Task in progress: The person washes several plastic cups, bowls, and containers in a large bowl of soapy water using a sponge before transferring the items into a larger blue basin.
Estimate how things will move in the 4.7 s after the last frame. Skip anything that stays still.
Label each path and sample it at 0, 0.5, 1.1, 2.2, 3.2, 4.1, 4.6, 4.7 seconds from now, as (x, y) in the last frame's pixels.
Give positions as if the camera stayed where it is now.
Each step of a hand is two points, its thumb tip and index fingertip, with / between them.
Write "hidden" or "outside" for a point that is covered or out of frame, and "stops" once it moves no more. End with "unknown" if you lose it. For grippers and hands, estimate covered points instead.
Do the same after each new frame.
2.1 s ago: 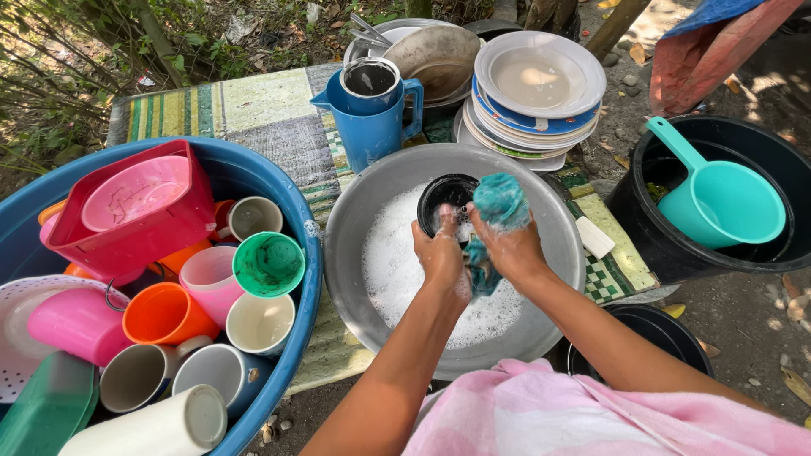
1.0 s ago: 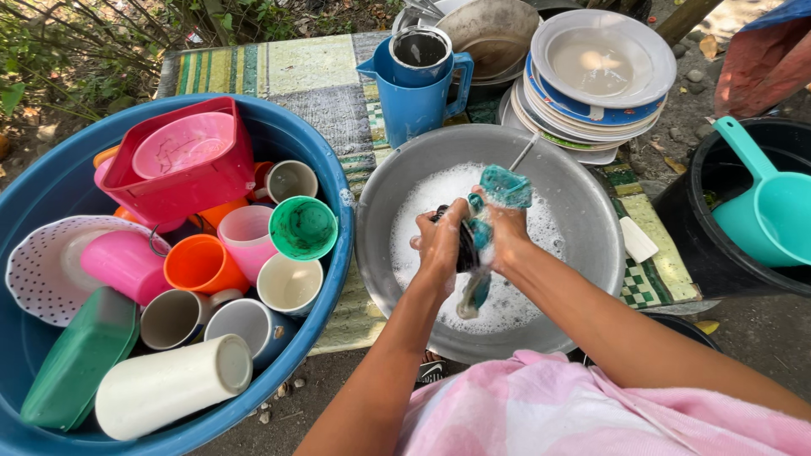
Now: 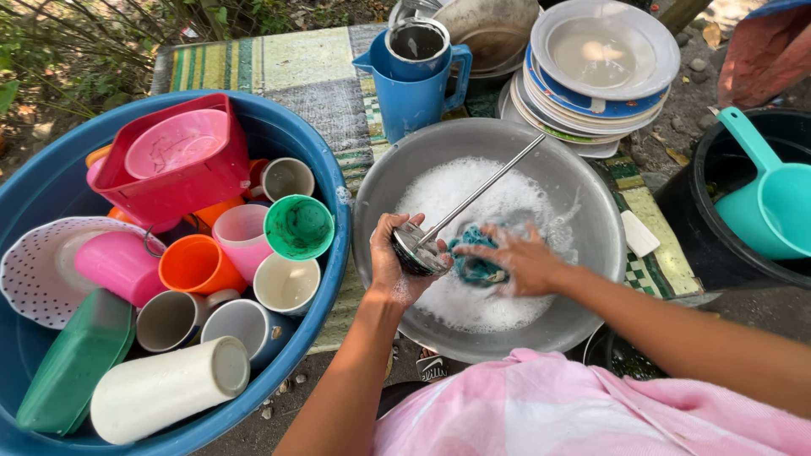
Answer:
metal French press plunger with lid: (422, 246) (429, 262) (423, 242) (449, 261) (464, 292) (465, 268) stops
teal dishcloth: (479, 255) (459, 244) (459, 231) (509, 204) (546, 158) (515, 231) (518, 244) (515, 260)
left hand: (402, 214)/(420, 216) (426, 221)/(455, 225) (400, 214)/(429, 204) (450, 234)/(452, 239) (462, 270)/(464, 255) (429, 162)/(441, 181) (453, 168)/(450, 213) (462, 175)/(453, 223)
right hand: (489, 306)/(457, 248) (458, 264)/(469, 214) (445, 236)/(464, 210) (524, 177)/(494, 178) (535, 167)/(536, 149) (506, 280)/(482, 220) (521, 293)/(506, 232) (528, 290)/(511, 241)

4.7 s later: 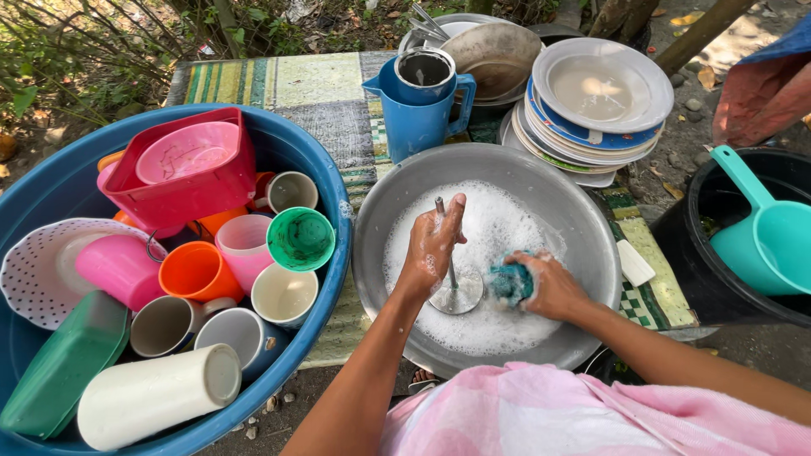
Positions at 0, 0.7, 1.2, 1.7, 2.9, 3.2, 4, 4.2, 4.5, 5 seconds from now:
metal French press plunger with lid: (455, 285) (438, 259) (430, 246) (467, 161) (423, 61) stops
teal dishcloth: (511, 281) (452, 231) (523, 237) (513, 257) (513, 257) (513, 257) (493, 270) (455, 277) (458, 276) (455, 260)
left hand: (460, 193)/(451, 239) (460, 288)/(465, 278) (416, 224)/(427, 242) (456, 160)/(462, 161) (416, 65)/(399, 43) (403, 68)/(394, 47) (315, 139)/(325, 145) (322, 182)/(301, 175) (342, 262)/(271, 199) (267, 277)/(267, 240)
right hand: (522, 311)/(507, 262) (442, 235)/(445, 200) (513, 239)/(522, 207) (474, 163)/(479, 145) (430, 87)/(445, 38) (427, 95)/(430, 38) (468, 269)/(478, 235) (448, 303)/(437, 259) (449, 314)/(437, 260) (461, 288)/(441, 249)

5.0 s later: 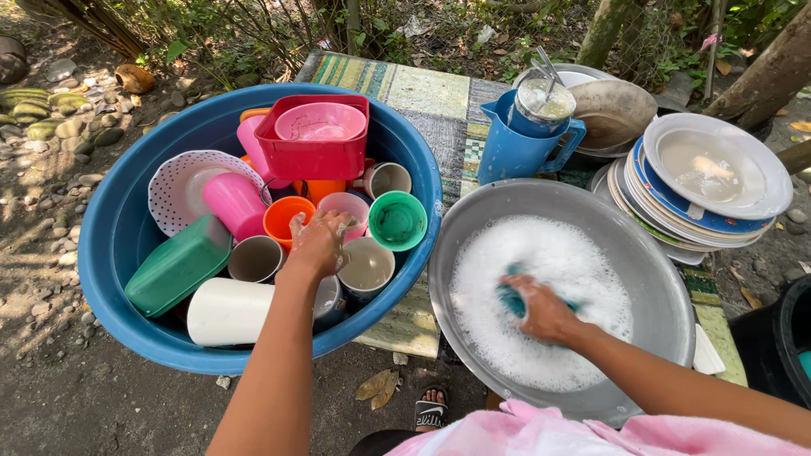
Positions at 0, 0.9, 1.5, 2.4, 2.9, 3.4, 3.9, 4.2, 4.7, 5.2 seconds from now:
teal dishcloth: (520, 295) (519, 293) (523, 303) (563, 315) (535, 297) (542, 243) (566, 250) (535, 290) (525, 277) (545, 248)
clear plastic cup: (342, 210) (341, 205) (357, 179) (484, 299) (489, 331) (522, 307) (521, 290) (480, 296) (496, 299) (518, 304)
left hand: (342, 257)/(351, 224) (351, 231)/(354, 223) (309, 136)/(323, 166) (475, 262)/(489, 281) (494, 270)/(493, 284) (528, 245)/(545, 267) (527, 252)/(516, 272) (500, 283)/(453, 289) (486, 258)/(504, 268) (536, 244)/(558, 257)
right hand: (513, 324)/(503, 281) (531, 332)/(508, 285) (527, 336)/(528, 308) (579, 344)/(573, 288) (522, 293)/(517, 278) (514, 249)/(529, 233) (554, 236)/(576, 219) (503, 348)/(509, 296) (519, 315)/(520, 291) (514, 255)/(529, 224)

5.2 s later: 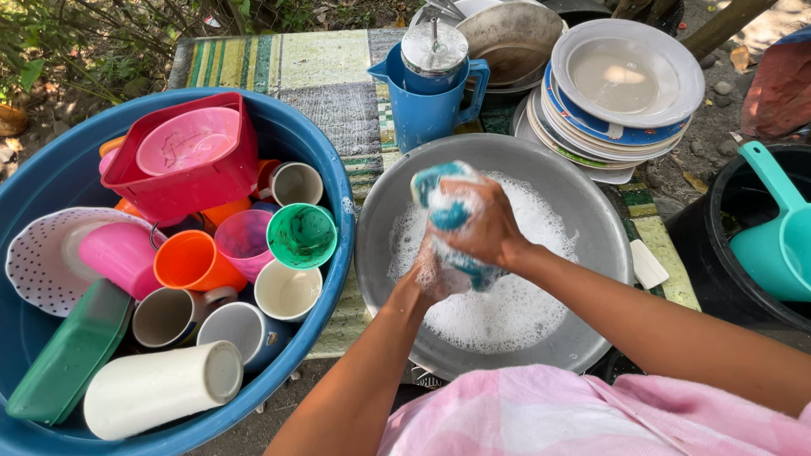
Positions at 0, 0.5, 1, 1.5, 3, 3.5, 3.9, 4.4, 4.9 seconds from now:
teal dishcloth: (450, 215) (479, 213) (505, 251) (525, 265) stops
clear plastic cup: (451, 271) (455, 256) (433, 263) (438, 287) stops
tall cream tumbler: (163, 389) (163, 389) (163, 389) (163, 389) (197, 283) (223, 225) (420, 238) (436, 220) (476, 210)
green plastic cup: (302, 236) (302, 236) (302, 236) (302, 236) (276, 215) (292, 180) (482, 210) (430, 224) (387, 234)
left hand: (450, 207)/(480, 212) (470, 247)/(456, 223) (422, 237)/(401, 214) (292, 318)/(266, 286) (195, 317)/(169, 260) (163, 214)/(195, 205) (365, 221)/(415, 225) (390, 210)/(445, 250) (371, 197)/(421, 223)
right hand: (430, 226)/(437, 189) (459, 196)/(463, 201) (484, 249)/(497, 214) (322, 303)/(293, 281) (295, 257)/(287, 218) (322, 185)/(332, 169) (517, 212)/(524, 204) (435, 281)/(429, 262) (384, 290)/(393, 281)

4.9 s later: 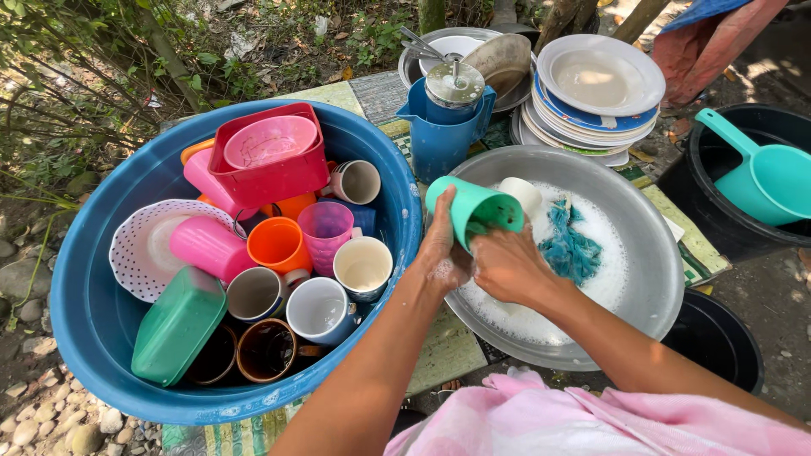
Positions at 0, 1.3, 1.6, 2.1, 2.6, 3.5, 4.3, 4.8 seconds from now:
teal dishcloth: (569, 244) (569, 244) (569, 244) (569, 244) (569, 244) (569, 244) (569, 244) (565, 197)
green plastic cup: (474, 212) (639, 145) (660, 112) (694, 116) (657, 131) (479, 176) (485, 174) (477, 184)
turquoise water dipper: (769, 182) (769, 182) (787, 173) (766, 174) (772, 169) (635, 91) (576, 130) (741, 164)
left hand: (449, 184)/(487, 203) (637, 118)/(660, 124) (676, 83)/(685, 92) (706, 84)/(723, 106) (722, 104)/(681, 120) (506, 183)/(511, 178) (571, 180)/(558, 190) (570, 223)/(555, 188)
right hand: (480, 264)/(484, 255) (732, 149)/(719, 146) (753, 132)/(742, 135) (712, 188)/(719, 194) (793, 179)/(797, 192) (727, 134)/(728, 116) (700, 177)/(685, 151) (751, 164)/(779, 159)

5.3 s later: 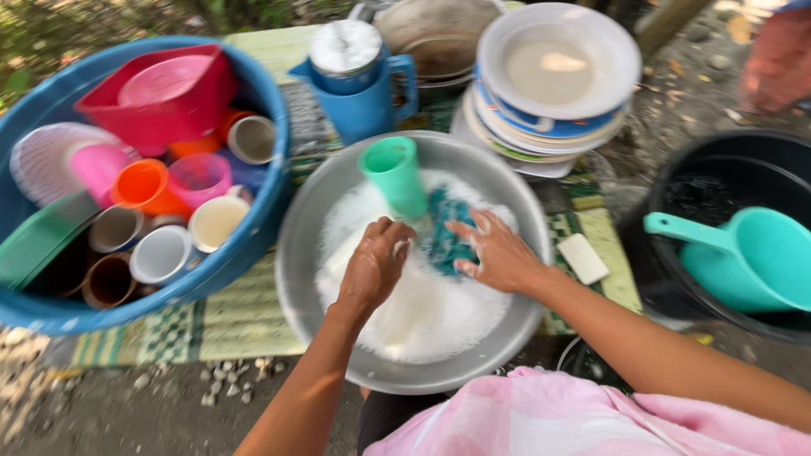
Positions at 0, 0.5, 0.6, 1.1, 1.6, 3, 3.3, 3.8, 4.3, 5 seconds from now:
teal dishcloth: (449, 232) (449, 232) (449, 232) (449, 232) (449, 232) hidden (448, 255) (463, 268) (477, 280) (554, 235)
pale lavender mug: (163, 255) (163, 255) (163, 255) (196, 264) (122, 255) (302, 260) (243, 277) stops
white mug with blue dots: (219, 223) (219, 223) (219, 223) (228, 233) (204, 218) (441, 217) stops
translucent pink cup: (200, 179) (200, 179) (200, 179) (200, 179) (200, 179) (200, 179) (174, 279) (212, 203) (336, 213) (419, 214)
left hand: (410, 248)/(410, 238) (189, 213)/(187, 196) (159, 216)/(158, 200) (192, 286)/(180, 232) (149, 257)/(113, 219) (373, 266)/(359, 215) (205, 231)/(169, 215) (194, 216)/(128, 193) (320, 247)/(297, 176) (421, 239)/(412, 189)
right hand: (458, 267)/(449, 231) (368, 231)/(370, 217) (304, 215)/(298, 210) (244, 236)/(218, 201) (213, 198)/(213, 179) (458, 289)/(451, 251) (431, 281)/(446, 248) (375, 242)/(370, 222) (456, 303)/(473, 264) (548, 240)/(594, 237)

